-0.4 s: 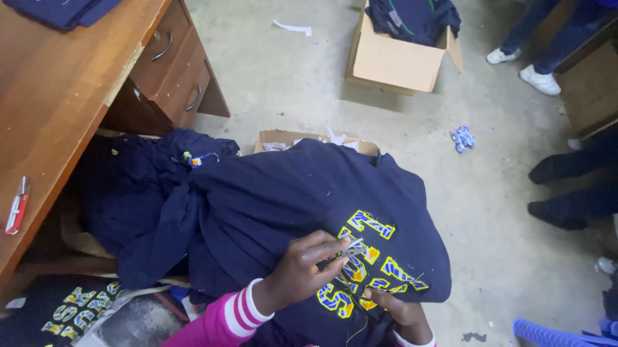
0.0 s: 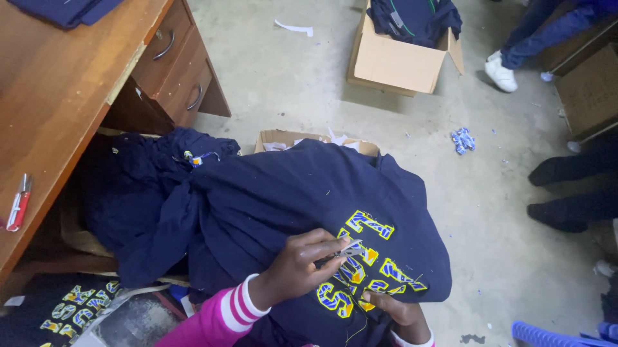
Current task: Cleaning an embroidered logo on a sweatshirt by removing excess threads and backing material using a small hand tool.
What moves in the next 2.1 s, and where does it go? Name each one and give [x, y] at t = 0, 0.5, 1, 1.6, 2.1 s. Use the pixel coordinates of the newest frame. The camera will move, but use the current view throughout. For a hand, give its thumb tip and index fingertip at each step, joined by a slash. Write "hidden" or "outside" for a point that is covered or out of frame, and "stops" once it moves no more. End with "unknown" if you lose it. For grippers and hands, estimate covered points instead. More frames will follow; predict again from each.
small metal thread snips: [348, 250] [349, 254] [355, 253] [354, 254] [366, 258]
left hand: [343, 257]/[348, 242] [345, 260]/[348, 245] [347, 260]/[354, 247] [347, 259]/[353, 251] [362, 266]/[367, 248]
right hand: [364, 293]/[367, 262] [367, 289]/[374, 260] [367, 292]/[373, 259] [367, 291]/[371, 263] [373, 286]/[387, 260]

